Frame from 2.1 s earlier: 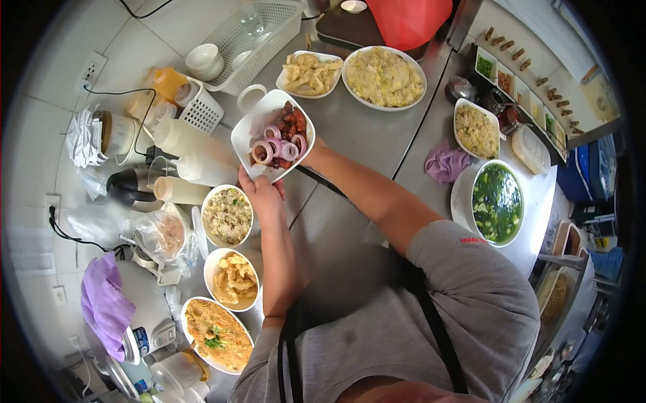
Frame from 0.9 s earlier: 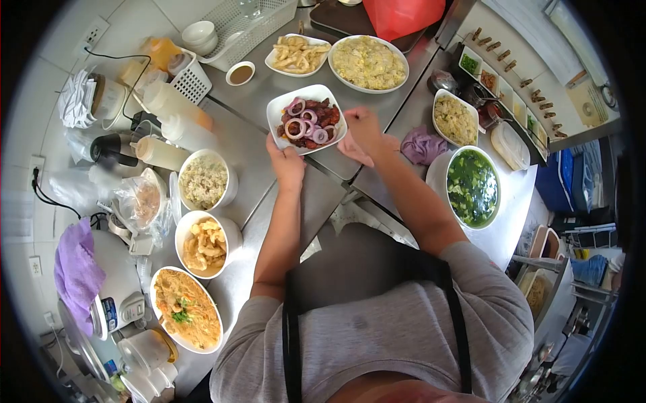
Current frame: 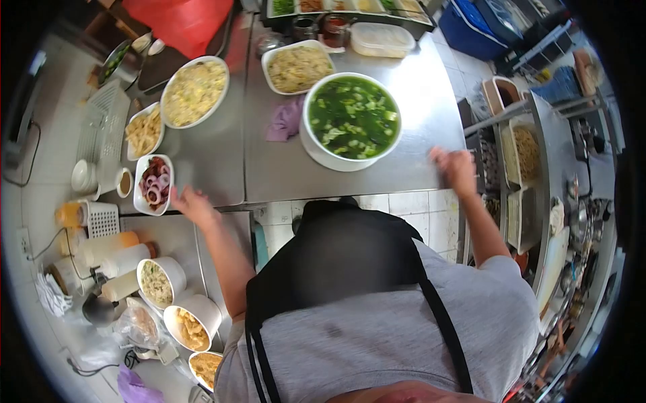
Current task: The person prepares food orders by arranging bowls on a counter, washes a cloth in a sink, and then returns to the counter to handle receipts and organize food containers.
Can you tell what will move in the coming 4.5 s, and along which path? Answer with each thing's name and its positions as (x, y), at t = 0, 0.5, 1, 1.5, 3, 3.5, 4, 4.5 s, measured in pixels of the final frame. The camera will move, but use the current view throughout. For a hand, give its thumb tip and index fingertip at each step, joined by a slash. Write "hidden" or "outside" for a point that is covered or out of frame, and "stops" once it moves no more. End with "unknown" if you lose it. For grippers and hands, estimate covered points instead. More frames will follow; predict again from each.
large white bowl of green soup: (351, 120) (347, 121) (354, 119) (348, 124) (229, 167) (203, 162) (205, 158) (211, 156)
pink cloth: (444, 163) (395, 96) (413, 160) (447, 99) (436, 96) stops
small purple cloth: (286, 120) (286, 120) (286, 120) (286, 120) (286, 120) (286, 120) (300, 169) (476, 159)
left hand: (187, 185)/(175, 187) (284, 124)/(280, 121) (304, 115)/(306, 115) (306, 133)/(303, 129) (180, 188)/(202, 177) (166, 178)/(184, 169) (165, 175)/(182, 163) (166, 180)/(181, 168)
right hand: (444, 159)/(447, 161) (403, 96)/(398, 87) (434, 168)/(431, 162) (459, 93)/(461, 88) (262, 113)/(243, 123) (226, 116)/(219, 123) (300, 196)/(289, 184) (475, 160)/(476, 157)

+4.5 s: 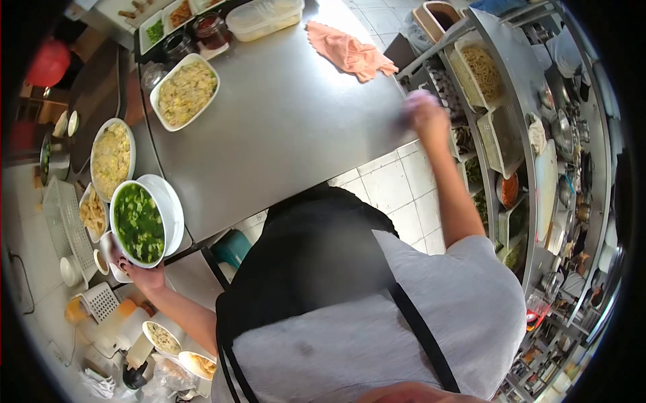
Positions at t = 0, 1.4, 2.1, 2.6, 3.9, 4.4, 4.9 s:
small purple cloth: (420, 105) (282, 62) (175, 180) hidden hidden hidden hidden
translucent white squeeze bottle: hidden (124, 333) (126, 326) (112, 275) (92, 249) (119, 355) hidden
small white sauce dish: hidden hidden hidden hidden hidden (72, 268) (86, 275)
left hand: (121, 260)/(129, 240) (140, 320)/(133, 321) (117, 335)/(114, 350) (106, 320)/(98, 308) (107, 307)/(92, 297) (113, 358)/(104, 362) (106, 355)/(95, 360)
right hand: (417, 108)/(418, 103) (272, 83)/(270, 67) (122, 194)/(92, 182) (122, 274)/(90, 285) (102, 253)/(72, 259) (66, 266)/(61, 259) (84, 245)/(83, 241)

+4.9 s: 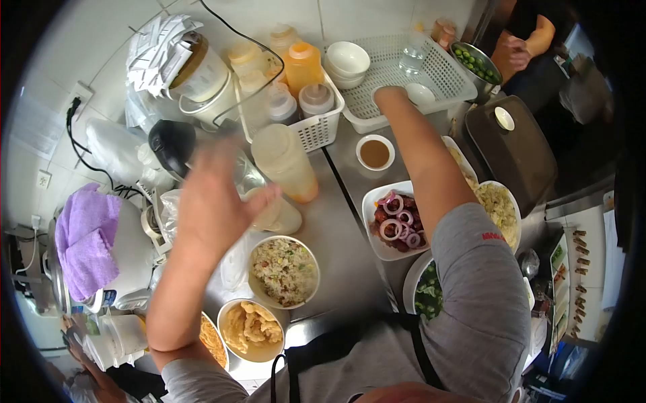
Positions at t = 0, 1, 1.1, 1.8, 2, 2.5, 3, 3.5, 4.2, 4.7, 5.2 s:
small white sauce dish: (374, 128) (341, 168) (343, 163) (349, 165) stops
squeeze bottle of brown sauce: (316, 100) hidden hidden (395, 118) (406, 128) (390, 128) (392, 121) (394, 119) (300, 63) (316, 97) (316, 97)
left hand: (266, 187)/(243, 134) (323, 97)/(309, 88) (323, 97)/(308, 86) (401, 155)/(383, 87) (378, 176)/(354, 111) (348, 153)/(310, 104) (325, 141)/(297, 108) (394, 153)/(332, 113) (321, 68)/(296, 47) (433, 233)/(422, 211) (396, 273)/(400, 272)
right hand: (385, 108)/(387, 104) (359, 182)/(357, 182) (359, 179)/(357, 176) (436, 102)/(385, 103) (415, 119)/(404, 116) (377, 132)/(406, 119) (382, 125)/(410, 111) (434, 123)/(396, 113) (532, 309)/(522, 292) (437, 336)/(432, 326) (438, 335)/(436, 323)

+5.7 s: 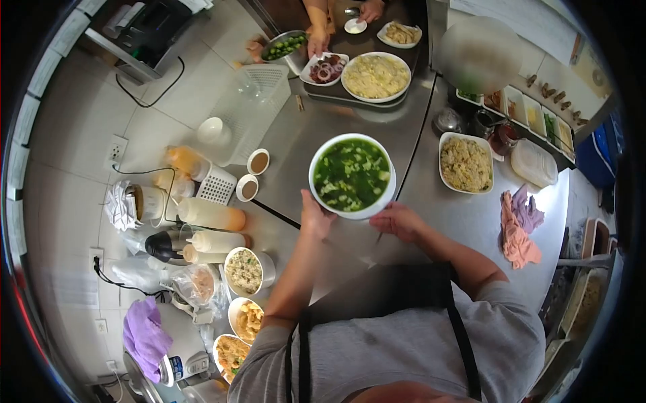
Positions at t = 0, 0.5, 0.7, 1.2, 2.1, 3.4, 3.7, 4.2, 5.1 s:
large white bowl of green soup: (352, 176) (325, 122) stops
paper order receipt: (69, 37) (69, 37) (69, 37) (74, 43) (355, 184) (356, 182) (355, 180) (356, 182) (97, 196)
left hand: (303, 189)/(329, 184) (268, 129)/(274, 133) (155, 70)/(150, 71) (71, 41)/(72, 44) (351, 198)/(343, 182) (354, 200)/(347, 186) (354, 200)/(346, 185) (354, 200)/(346, 184) (99, 204)/(96, 201)
right hand: (378, 213)/(376, 210) (363, 173)/(361, 170) (356, 163)/(356, 160) (353, 153)/(350, 156) (368, 180)/(366, 164) (388, 174)/(382, 175) (375, 188)/(368, 190) (391, 178)/(389, 177) (406, 214)/(402, 205)

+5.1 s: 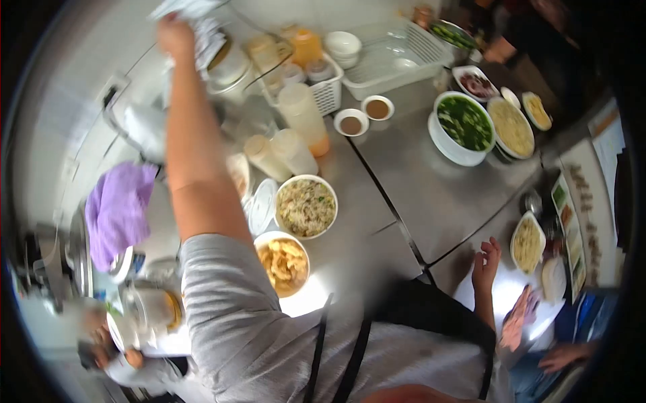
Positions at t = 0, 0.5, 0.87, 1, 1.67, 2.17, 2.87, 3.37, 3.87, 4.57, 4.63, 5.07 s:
pink cloth: (517, 319) (517, 319) (517, 320) (506, 308) (468, 273) (500, 315) (524, 351) (530, 347) outside outside outside outside
small purple cloth: (532, 305) (532, 305) (531, 306) (516, 300) (451, 247) (500, 295) (535, 334) hidden hidden outside outside outside
paper order receipt: (182, 9) (179, 30) (178, 40) (178, 44) (180, 33) hidden hidden hidden hidden hidden hidden hidden
left hand: (176, 21)/(174, 15) (175, 29)/(171, 29) (172, 29)/(168, 29) (173, 28)/(169, 28) (180, 23)/(174, 22) unknown
right hand: (481, 253)/(483, 244) (510, 330)/(521, 329) (511, 305)/(526, 300) (503, 299)/(511, 295) (445, 267)/(445, 256) unknown

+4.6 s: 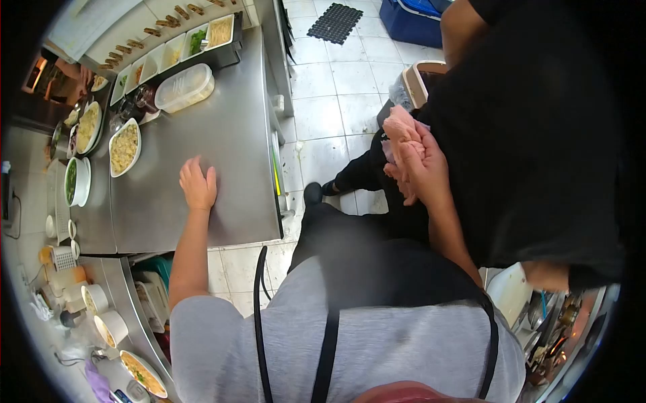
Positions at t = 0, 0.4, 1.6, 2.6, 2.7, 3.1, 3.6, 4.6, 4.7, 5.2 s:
pink cloth: (404, 141) (440, 180) outside outside outside outside outside outside stops
small purple cloth: (389, 149) (426, 185) outside outside outside outside outside outside hidden hidden
left hand: (211, 170)/(198, 156) (213, 169)/(200, 153) (296, 25)/(290, 17) outside outside outside outside outside outside outside
right hand: (407, 146)/(410, 125) (446, 191)/(449, 171) outside outside outside outside outside outside stops

